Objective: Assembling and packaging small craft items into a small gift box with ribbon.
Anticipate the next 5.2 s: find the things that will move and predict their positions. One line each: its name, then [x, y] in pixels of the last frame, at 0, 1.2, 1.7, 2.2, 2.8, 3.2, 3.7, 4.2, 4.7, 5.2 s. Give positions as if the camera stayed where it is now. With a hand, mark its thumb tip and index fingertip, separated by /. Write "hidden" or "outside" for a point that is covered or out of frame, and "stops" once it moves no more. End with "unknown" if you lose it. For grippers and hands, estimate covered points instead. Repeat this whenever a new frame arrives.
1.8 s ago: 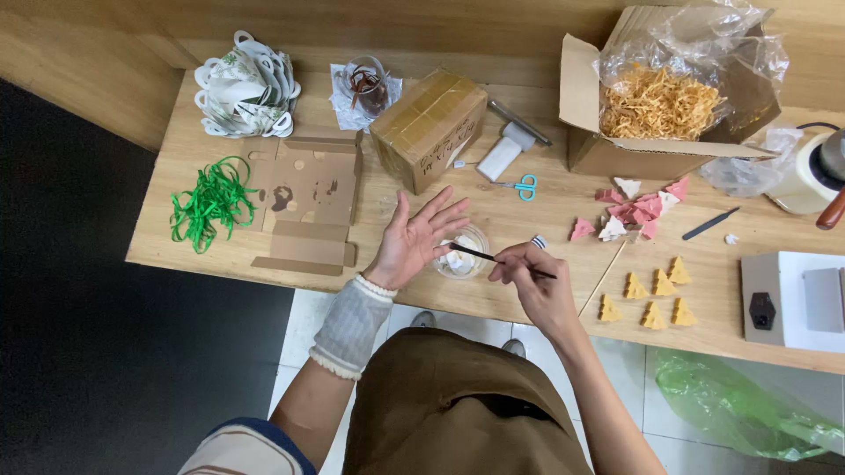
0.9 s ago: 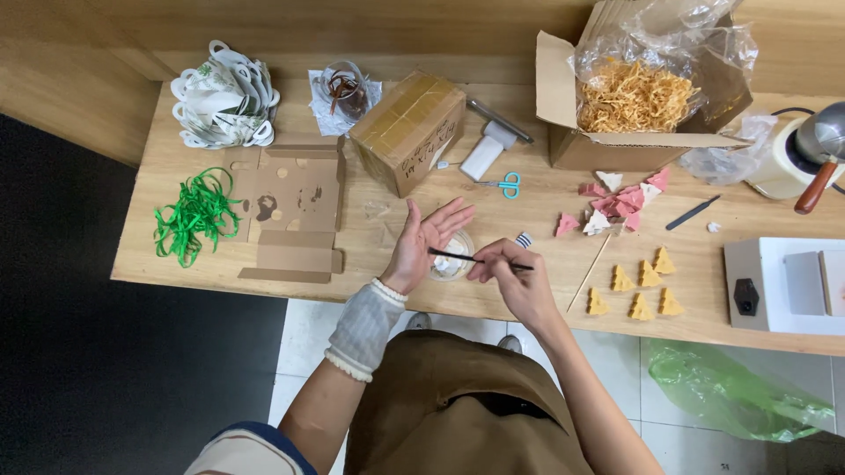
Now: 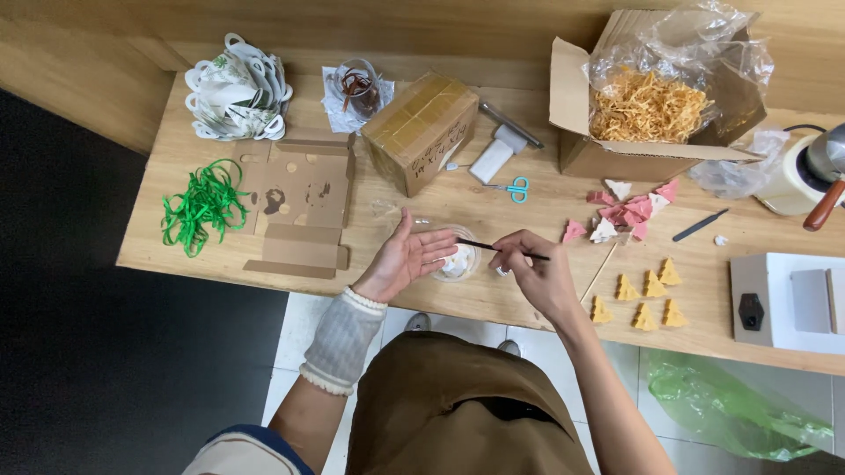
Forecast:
thin black stick tool: [502, 249] [600, 279] [559, 264] [509, 265] [472, 254] [459, 294] [444, 306] [442, 322] [512, 280] [483, 353]
clear plastic cup with white scraps: [456, 256] [459, 257] [385, 291] [430, 355] [433, 348] [425, 343] [419, 342] [422, 342] [445, 344] [461, 344]
left hand: [403, 211]/[452, 234] [458, 293]/[449, 217] [403, 324]/[360, 260] [446, 378]/[406, 337] [451, 367]/[409, 333] [444, 361]/[401, 330] [437, 358]/[398, 331] [440, 358]/[397, 328] [463, 363]/[421, 329] [475, 362]/[435, 326]
right hand: [505, 250]/[495, 249] [603, 290]/[595, 280] [558, 273]/[560, 260] [523, 263]/[518, 259] [471, 258]/[468, 252] [466, 304]/[458, 300] [454, 313]/[447, 313] [449, 330]/[444, 327] [519, 289]/[511, 286] [496, 348]/[488, 348]

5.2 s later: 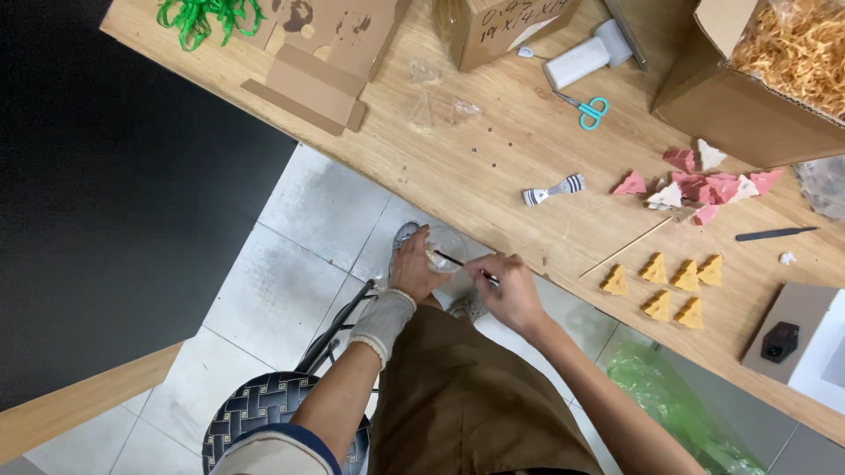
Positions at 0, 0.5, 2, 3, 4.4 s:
thin black stick tool: [467, 267] [540, 230] [505, 289] [578, 229] hidden
clear plastic cup with white scraps: [445, 252] [464, 259] [457, 259] [563, 110] [557, 103]
left hand: [452, 275]/[425, 224] [471, 286]/[448, 234] [469, 291]/[444, 233] [571, 153]/[576, 45] [699, 195]/[805, 137]
right hand: [483, 267]/[474, 263] [551, 242]/[547, 233] [525, 300]/[514, 292] [578, 251]/[591, 229] [816, 229]/[837, 139]

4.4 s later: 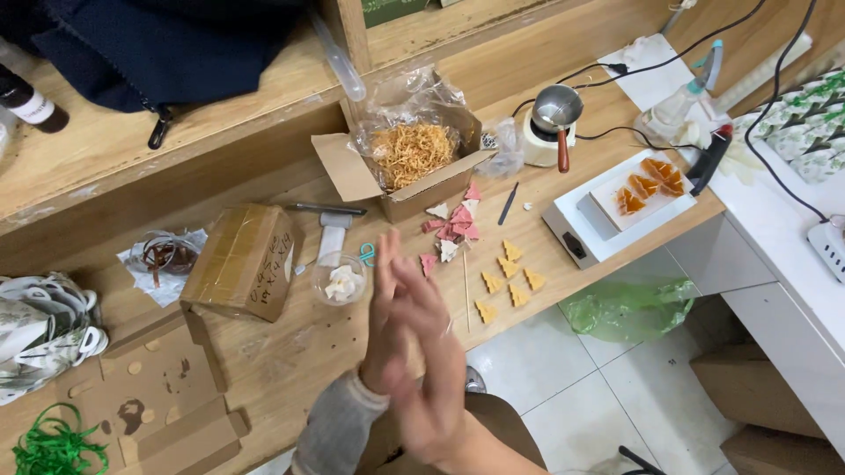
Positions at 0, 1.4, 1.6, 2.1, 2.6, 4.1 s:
clear cup with brown strips: [166, 256] [166, 256] [166, 256] [166, 256] [137, 247] [68, 281]
left hand: [387, 327]/[404, 247] [367, 424]/[385, 456] [320, 379]/[322, 385] [105, 426]/[85, 399] [175, 258]/[109, 221] [155, 257]/[137, 263]
right hand: [394, 347]/[377, 293] [530, 357]/[534, 361] [374, 414]/[385, 415] [253, 372]/[278, 366] [310, 392]/[326, 390] [288, 361]/[302, 361]

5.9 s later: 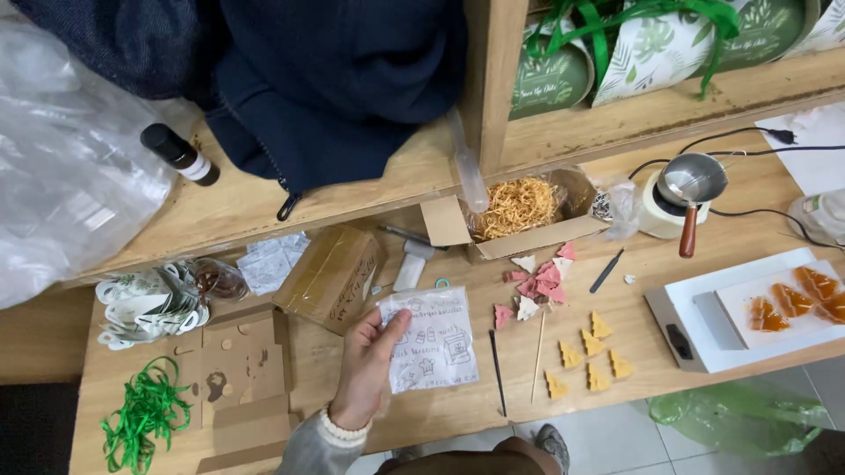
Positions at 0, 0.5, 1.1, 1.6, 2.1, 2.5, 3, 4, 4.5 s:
small printed plastic bag: [429, 339] [471, 392] outside outside outside [489, 460] outside [396, 451] [408, 436]
left hand: [404, 316]/[415, 312] [449, 379]/[452, 364] outside outside outside/[486, 471] [443, 434]/[427, 389] [391, 445]/[442, 401] [350, 434]/[368, 390] [364, 422]/[380, 382]

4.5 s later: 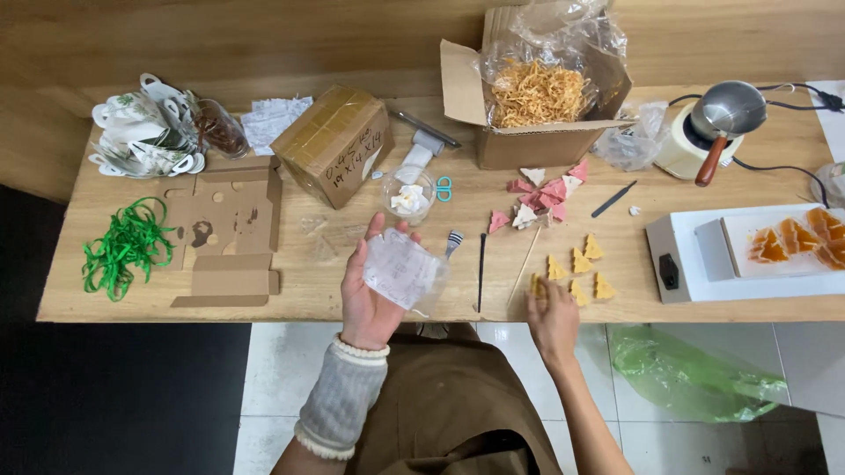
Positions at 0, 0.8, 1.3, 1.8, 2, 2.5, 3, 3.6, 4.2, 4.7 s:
small printed plastic bag: [403, 270] [431, 280] [422, 264] [463, 302] [452, 296] [444, 280] [449, 264] [440, 296] [443, 288] [442, 299]
yellow tree-shaped wax piece: [537, 286] [424, 273] [408, 266] [471, 320] [455, 308] [439, 281] [448, 281] [441, 316] [442, 315] [451, 318]
left hand: [361, 243]/[382, 216] [383, 263]/[413, 222] [374, 269]/[404, 221] [433, 285]/[434, 244] [418, 271]/[415, 232] [411, 264]/[411, 257] [425, 287]/[422, 268] [429, 281]/[400, 216] [430, 297]/[401, 247] [415, 274]/[412, 237]
right hand: [529, 295]/[539, 280] [460, 319]/[427, 287] [464, 294]/[462, 279] [477, 280]/[480, 238] [481, 274]/[486, 228] [480, 278]/[489, 266] [472, 264]/[476, 236] [464, 272]/[466, 250] [475, 271]/[462, 271] [475, 285]/[480, 245]

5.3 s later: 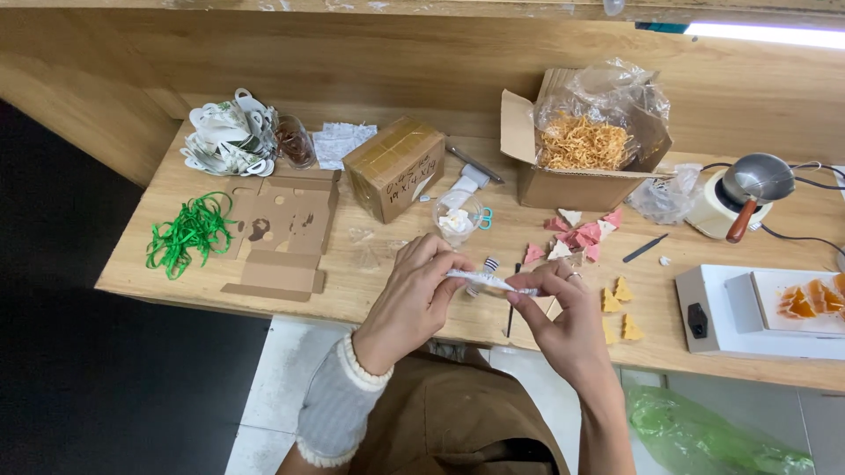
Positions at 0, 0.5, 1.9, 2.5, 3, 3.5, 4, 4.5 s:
small printed plastic bag: [491, 282] [519, 266] [440, 290] [421, 284] [482, 268] [453, 193] [480, 215] [516, 233]
yellow tree-shaped wax piece: [498, 296] [503, 275] hidden hidden hidden hidden hidden [516, 234]
unfolded white petal gift box: hidden hidden hidden hidden [224, 119] [190, 94] [407, 209] [498, 205]
left hand: [464, 283]/[466, 261] [473, 275]/[457, 237] [440, 286]/[440, 257] [402, 263]/[411, 237] [239, 120]/[232, 111] [209, 113]/[200, 98] [340, 234]/[353, 232] [482, 286]/[468, 252]
right hand: [507, 301]/[514, 279] [524, 275]/[524, 265] [446, 315]/[443, 274] [442, 296]/[432, 267] [487, 263]/[486, 254] [467, 208]/[476, 198] [508, 212]/[497, 214] [546, 231]/[530, 231]

